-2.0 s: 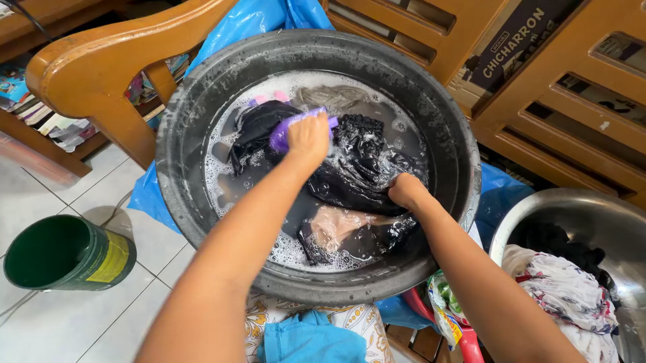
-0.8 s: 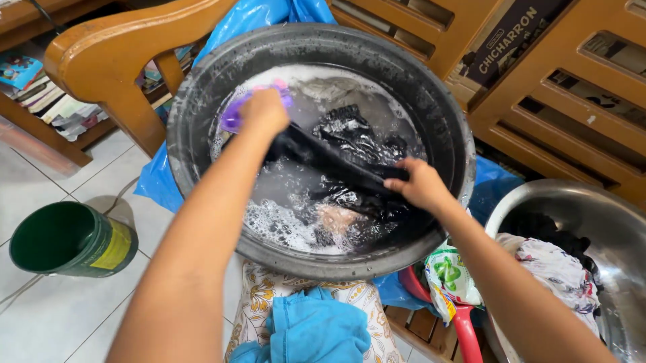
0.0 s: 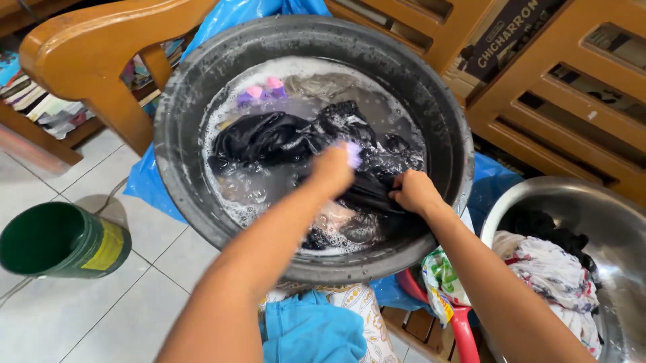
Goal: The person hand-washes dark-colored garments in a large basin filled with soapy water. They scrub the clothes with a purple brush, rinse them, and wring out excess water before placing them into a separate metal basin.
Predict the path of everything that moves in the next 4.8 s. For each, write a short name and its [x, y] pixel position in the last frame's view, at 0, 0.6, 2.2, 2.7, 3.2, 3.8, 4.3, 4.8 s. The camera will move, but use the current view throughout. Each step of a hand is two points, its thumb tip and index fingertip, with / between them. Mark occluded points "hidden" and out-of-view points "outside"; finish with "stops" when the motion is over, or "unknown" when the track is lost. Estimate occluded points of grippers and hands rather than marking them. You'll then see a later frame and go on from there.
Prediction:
purple scrub brush: [345, 156] [315, 137] [245, 139] [238, 29] [267, 68] [292, 102] [290, 149] [329, 129]
black garment: [318, 156] [324, 159] [343, 172] [338, 85] [343, 65] [332, 112] [313, 105] [312, 99]
left hand: [349, 163]/[346, 152] [319, 137]/[317, 141] [268, 145]/[268, 128] [237, 6]/[236, 9] outside [306, 108]/[292, 104] [293, 140]/[289, 143] [337, 116]/[324, 119]
right hand: [393, 194]/[397, 184] [388, 190]/[392, 180] [390, 155]/[391, 156] outside outside [341, 182]/[357, 141] [373, 101]/[347, 114] [336, 116]/[319, 123]

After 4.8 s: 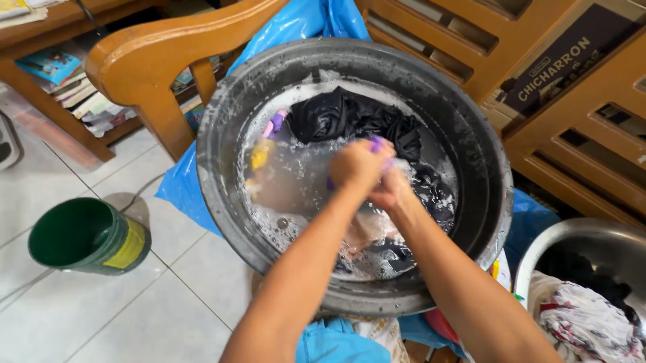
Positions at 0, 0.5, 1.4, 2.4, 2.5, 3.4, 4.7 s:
purple scrub brush: [369, 154] [334, 162] [357, 149] [302, 127] [332, 135] [336, 143] [333, 152]
black garment: [355, 123] [361, 136] [370, 130] [362, 140] [365, 144] [358, 133] [359, 131]
left hand: [380, 142]/[365, 144] [350, 140]/[338, 152] [367, 173]/[362, 152] [328, 133]/[315, 125] [339, 138]/[324, 134] [363, 131]/[352, 143] [350, 139]/[336, 154]
right hand: [377, 141]/[359, 147] [395, 160]/[376, 159] [405, 145]/[389, 150] [405, 138]/[394, 138] [385, 148]/[380, 151] [388, 143]/[368, 138] [379, 149]/[368, 156]

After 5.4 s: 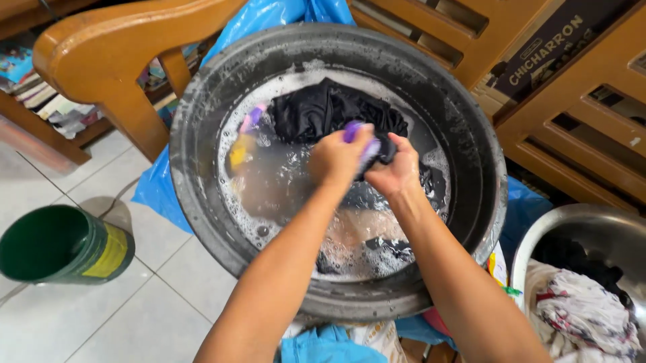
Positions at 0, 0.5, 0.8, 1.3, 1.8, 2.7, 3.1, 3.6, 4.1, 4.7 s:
purple scrub brush: [358, 143] [318, 133] [268, 119] [247, 123] [250, 106] [273, 127] [278, 125] [315, 140] [297, 142] [352, 139]
black garment: [338, 119] [355, 138] [352, 139] [346, 149] [345, 76] [353, 151] [354, 152] [358, 153] [361, 149] [371, 148]
left hand: [375, 136]/[357, 149] [328, 120]/[311, 138] [280, 111]/[271, 122] [274, 118]/[251, 118] [291, 104]/[262, 94] [307, 126]/[280, 112] [312, 124]/[287, 112] [335, 162]/[322, 136] [310, 149]/[290, 146] [360, 133]/[344, 146]
right hand: [389, 139]/[375, 138] [400, 140]/[389, 147] [393, 148]/[415, 140] [322, 83]/[319, 89] outside [380, 149]/[390, 147] [368, 152]/[373, 153] [407, 118]/[391, 119] [336, 184]/[340, 177] [348, 138]/[342, 144]

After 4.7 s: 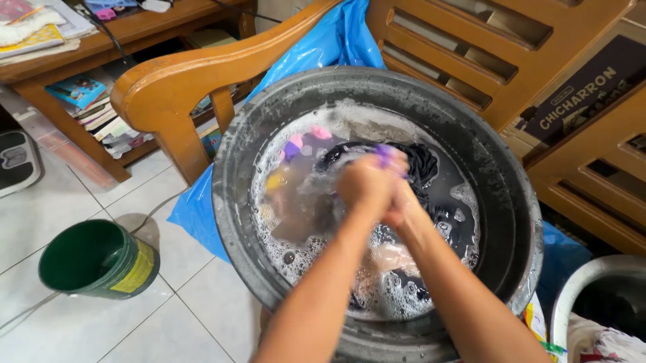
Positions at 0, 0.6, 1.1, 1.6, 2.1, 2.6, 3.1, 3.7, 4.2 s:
purple scrub brush: [382, 161] [348, 166] [326, 173] [282, 159] [310, 158] [279, 146] [298, 154] [302, 171] [413, 189]
black garment: [399, 171] [380, 174] [383, 172] [372, 171] [376, 173] [371, 175] [376, 178] [374, 175] [371, 169]
left hand: [390, 157]/[373, 167] [368, 151]/[351, 165] [351, 182]/[344, 167] [308, 152]/[293, 149] [337, 174]/[327, 154] [305, 141]/[286, 133] [324, 151]/[309, 147] [324, 177]/[308, 169] [417, 199]/[411, 180]
right hand: [376, 160]/[370, 165] [409, 154]/[379, 150] [444, 142]/[431, 137] [409, 172]/[420, 154] [393, 181]/[390, 175] [437, 148]/[432, 147] [404, 182]/[412, 162] [414, 173]/[420, 165] [425, 197]/[424, 199]

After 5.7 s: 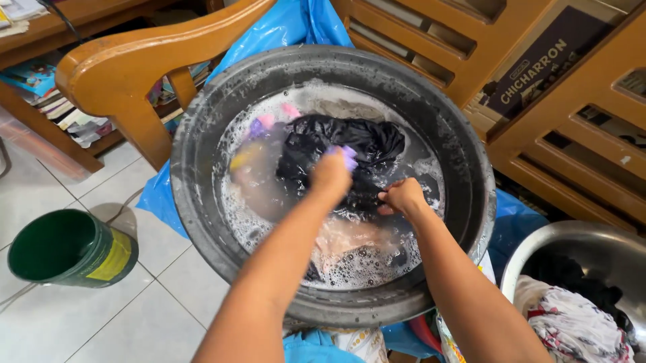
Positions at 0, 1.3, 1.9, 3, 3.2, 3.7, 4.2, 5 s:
purple scrub brush: [341, 159] [343, 172] [287, 172] [246, 178] stops
black garment: [343, 151] [356, 162] [350, 164] [346, 201] [347, 211] [346, 214] [334, 229] [344, 234]
left hand: [348, 162]/[346, 157] [346, 175]/[342, 165] [309, 163]/[305, 159] [304, 204]/[314, 208] [311, 169]/[310, 170] [290, 183]/[293, 179] [297, 207]/[280, 202] [329, 206]/[346, 194]
right hand: [382, 193]/[386, 191] [387, 204]/[389, 200] [379, 200]/[375, 193] [391, 227]/[378, 218] [393, 175]/[392, 172] [421, 195]/[424, 190] [371, 211]/[380, 217] [395, 229]/[387, 227]

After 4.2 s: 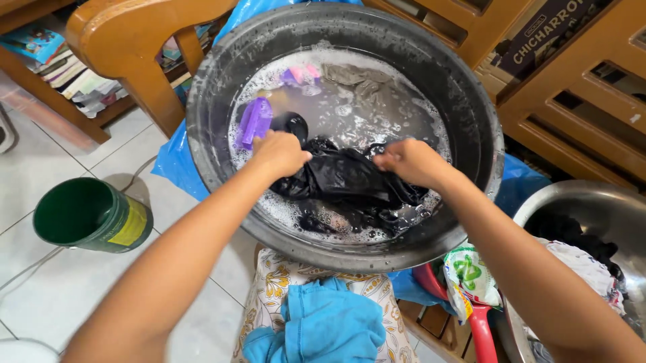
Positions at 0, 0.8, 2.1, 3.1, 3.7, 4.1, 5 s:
black garment: [341, 179] [351, 183] [355, 179] [354, 164] [362, 130] [374, 85] [381, 77]
left hand: [304, 159]/[288, 155] [336, 158]/[352, 146] [336, 137]/[319, 122] [307, 114]/[303, 121] [414, 69]/[398, 45] outside [400, 132]/[335, 49]
right hand: [378, 160]/[386, 167] [401, 176]/[394, 174] [379, 157]/[384, 147] [400, 130]/[400, 135] [434, 13]/[425, 24] [346, 164]/[393, 114] outside

